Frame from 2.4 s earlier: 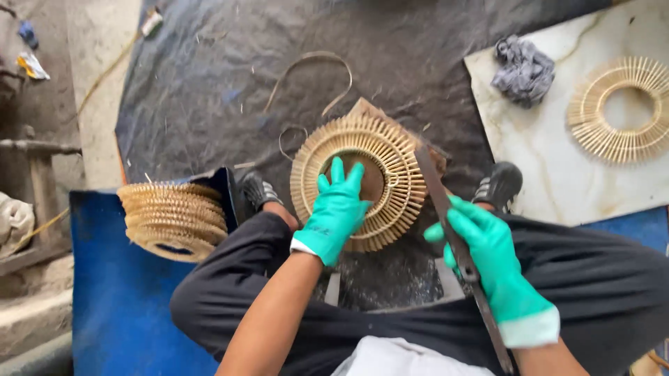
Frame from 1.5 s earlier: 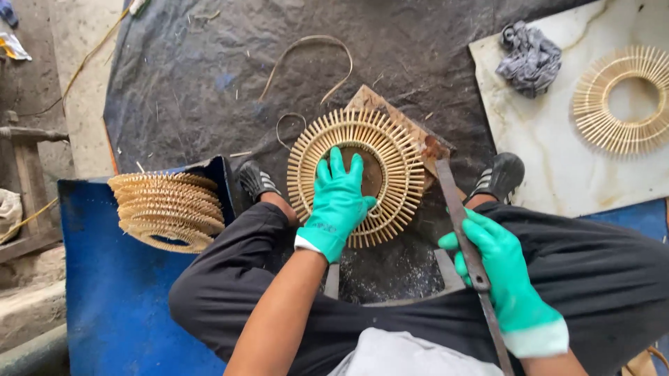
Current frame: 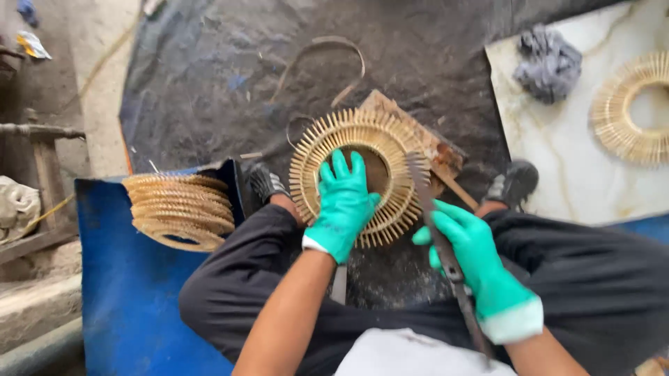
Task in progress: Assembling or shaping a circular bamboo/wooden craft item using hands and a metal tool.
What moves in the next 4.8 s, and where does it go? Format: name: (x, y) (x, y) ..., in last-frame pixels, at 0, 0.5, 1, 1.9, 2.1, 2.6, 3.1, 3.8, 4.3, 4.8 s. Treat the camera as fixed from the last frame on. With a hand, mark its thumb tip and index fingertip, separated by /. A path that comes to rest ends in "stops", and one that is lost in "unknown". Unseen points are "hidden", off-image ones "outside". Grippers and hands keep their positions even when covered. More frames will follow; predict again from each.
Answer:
spoked bamboo ring: (359, 178) (357, 174) (361, 181) (365, 175) (368, 172) (369, 180) (370, 179) (372, 179) (373, 181) (367, 174)
long dark metal blade: (447, 256) (468, 266) (470, 272) (467, 276) (470, 268) (475, 276) hidden hidden hidden (435, 166)
round brown wooden disc: (355, 176) (354, 174) (357, 179) (360, 174) (362, 173) (364, 179) (367, 179) (376, 183) (371, 183) (364, 176)
left hand: (377, 204)/(353, 157) (373, 204)/(357, 155) (377, 203)/(372, 159) (371, 203)/(356, 156) (365, 201)/(369, 155) (379, 208)/(368, 157) (325, 194)/(320, 181) (356, 195)/(328, 174) (336, 194)/(326, 181) (326, 178)/(324, 160)
right hand: (440, 222)/(427, 211) (465, 229)/(449, 217) (462, 230)/(448, 219) (462, 243)/(447, 232) (467, 238)/(453, 226) (473, 232)/(457, 221) (449, 172)/(461, 147) (360, 147)/(387, 146) (369, 128)/(390, 129) (405, 108)/(426, 130)

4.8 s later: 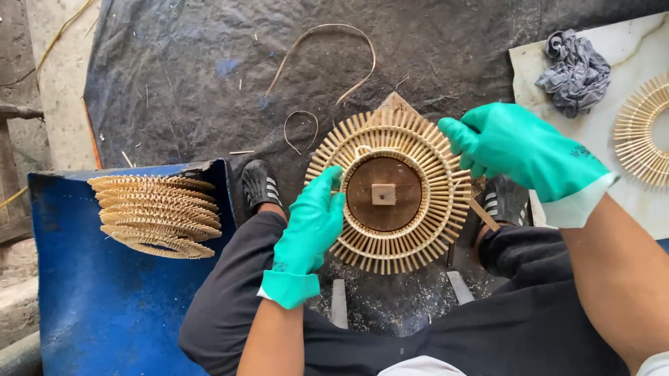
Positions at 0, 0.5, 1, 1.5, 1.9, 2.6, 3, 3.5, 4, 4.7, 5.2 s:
spoked bamboo ring: (389, 192) (382, 192) (375, 194) (376, 189) (381, 196) (377, 195) (378, 198) (386, 188) (383, 200) (376, 198) (379, 203)
left hand: (338, 192)/(336, 170) (325, 186)/(322, 167) (360, 228)/(347, 202) (377, 240)/(357, 239) (342, 224)/(325, 200) (343, 173)/(352, 156) (404, 266)/(395, 223) (352, 267)/(361, 237) (309, 224)/(299, 205) (387, 232)/(380, 166) (386, 233)/(381, 182)
right hand: (445, 120)/(465, 147) (446, 143)/(471, 174) (409, 188)/(434, 210) (408, 186)/(424, 209) (439, 163)/(454, 188) (393, 158)/(416, 170) (455, 134)/(476, 147) (507, 136)/(517, 119) (432, 177)/(437, 177) (421, 172)/(437, 169) (446, 151)/(464, 151)

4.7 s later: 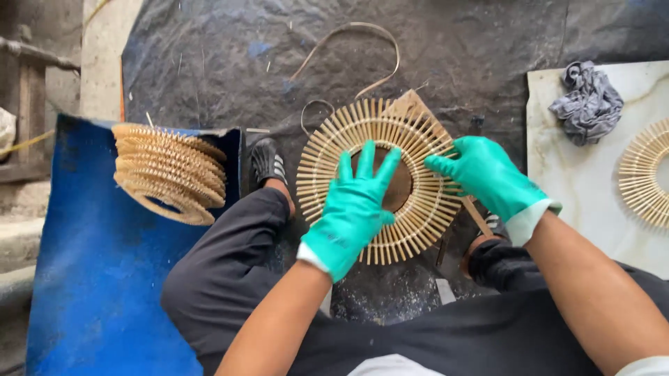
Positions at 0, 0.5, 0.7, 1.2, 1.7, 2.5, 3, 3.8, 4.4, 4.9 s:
spoked bamboo ring: (379, 181) (382, 186) (381, 184) (380, 179) (388, 187) (382, 188) (378, 194) stops
round brown wooden disc: (380, 181) (375, 183) (376, 182) (386, 174) (385, 192) (377, 192) (372, 198) (376, 201) stops
left hand: (384, 214)/(388, 146) (383, 217)/(387, 165) (378, 196)/(385, 165) (264, 165)/(309, 144) (304, 176)/(313, 181) (308, 181)/(301, 177) (313, 174)/(311, 169) (316, 174)/(312, 179) (320, 163)/(314, 149) (317, 190)/(306, 176)
right hand: (426, 162)/(442, 164) (453, 144)/(470, 149) (490, 123)/(498, 132) (482, 129)/(455, 140) (453, 149)/(448, 162) (518, 105)/(512, 111) (534, 92)/(527, 96) (552, 88)/(545, 92) (498, 146)/(496, 163) (436, 161)/(449, 180)

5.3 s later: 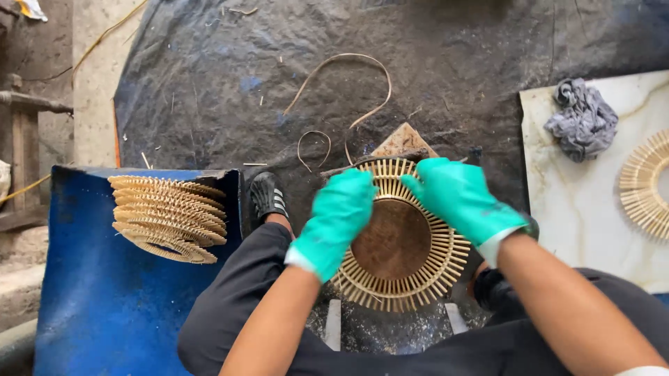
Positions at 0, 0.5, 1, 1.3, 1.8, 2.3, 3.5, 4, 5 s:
spoked bamboo ring: (393, 234) (390, 230) (393, 227) (392, 228) (396, 229) (395, 224) (401, 224) (400, 215) (396, 210)
round brown wooden disc: (390, 238) (388, 235) (391, 234) (390, 234) (392, 233) (393, 230) (399, 229) (397, 220) (393, 214)
left hand: (365, 185)/(361, 180) (378, 173)/(379, 169) (374, 171)/(376, 164) (372, 173)/(372, 166) (354, 178)/(353, 169) (375, 183)/(375, 170) (385, 218)/(365, 165) (376, 210)/(352, 160) (323, 192)/(329, 183)
right hand: (407, 178)/(427, 182) (396, 178)/(412, 182) (395, 177)/(407, 177) (392, 176)/(404, 177) (432, 169)/(451, 183) (404, 174)/(426, 181) (407, 172)/(431, 180) (431, 159)/(454, 171) (461, 137)/(471, 160)

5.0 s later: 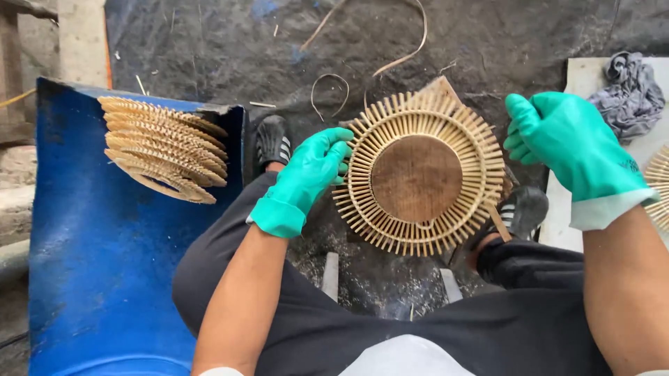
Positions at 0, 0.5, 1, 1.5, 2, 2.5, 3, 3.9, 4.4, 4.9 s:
spoked bamboo ring: (418, 174) (415, 181) (414, 179) (409, 178) (415, 185) (422, 210) (422, 210) (430, 195) (425, 203) (424, 206)
long dark metal blade: (496, 205) (496, 205) (496, 205) (496, 205) (538, 201) (502, 308) outside (576, 205) (577, 210) (561, 221)
flat wooden stick: (499, 221) (499, 221) (499, 221) (504, 201) (509, 179) (473, 261) (534, 320) (498, 209) (497, 214) (488, 223)
round brown wooden disc: (416, 179) (412, 182) (411, 180) (407, 179) (415, 184) (424, 202) (424, 202) (426, 193) (417, 199) (415, 202)
left hand: (343, 146)/(350, 136) (350, 155)/(344, 138) (393, 187)/(355, 129) (391, 189)/(349, 147) (410, 209)/(389, 140) (445, 229)/(435, 197) (473, 278)/(477, 256) (425, 233)/(432, 174) (421, 239)/(425, 175) (416, 243)/(426, 177)
right hand: (514, 100)/(516, 129) (528, 91)/(526, 121) (497, 97)/(509, 117) (479, 195)/(515, 182) (504, 206)/(514, 199) (481, 277)/(484, 269) (577, 314)/(571, 275) (525, 220)/(535, 225) (528, 223)/(538, 225) (518, 231)/(527, 233)

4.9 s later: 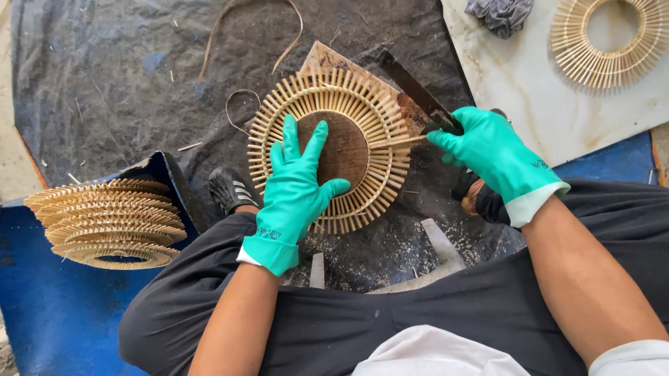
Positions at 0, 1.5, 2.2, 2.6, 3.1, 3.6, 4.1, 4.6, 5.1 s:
spoked bamboo ring: (329, 151) (315, 153) (314, 154) (313, 155) (310, 151) (309, 144) (307, 144) (307, 145) (311, 139)
long dark metal blade: (420, 94) (399, 88) (454, 108) (478, 186) (471, 154) (440, 71) (459, 144) (452, 162) (496, 58)
flat wooden stick: (399, 142) (381, 136) (396, 121) (353, 208) (350, 177) (377, 135) (331, 177) (335, 193) (398, 121)
round brown wooden disc: (326, 154) (314, 155) (312, 156) (313, 158) (311, 152) (310, 147) (307, 147) (308, 148) (310, 141)
left hand: (346, 191)/(322, 126) (343, 187)/(314, 127) (338, 188)/(316, 127) (341, 188)/(314, 127) (336, 188)/(320, 126) (338, 184)/(313, 121) (339, 180)/(320, 120) (336, 182)/(322, 120) (340, 177)/(319, 117)
right hand: (431, 136)/(444, 137) (415, 131)/(431, 130) (435, 126)/(440, 122) (415, 175)/(404, 155) (415, 157)/(409, 142) (416, 132)/(428, 134) (395, 150)/(387, 139) (393, 166)/(384, 152) (443, 117)/(448, 117)

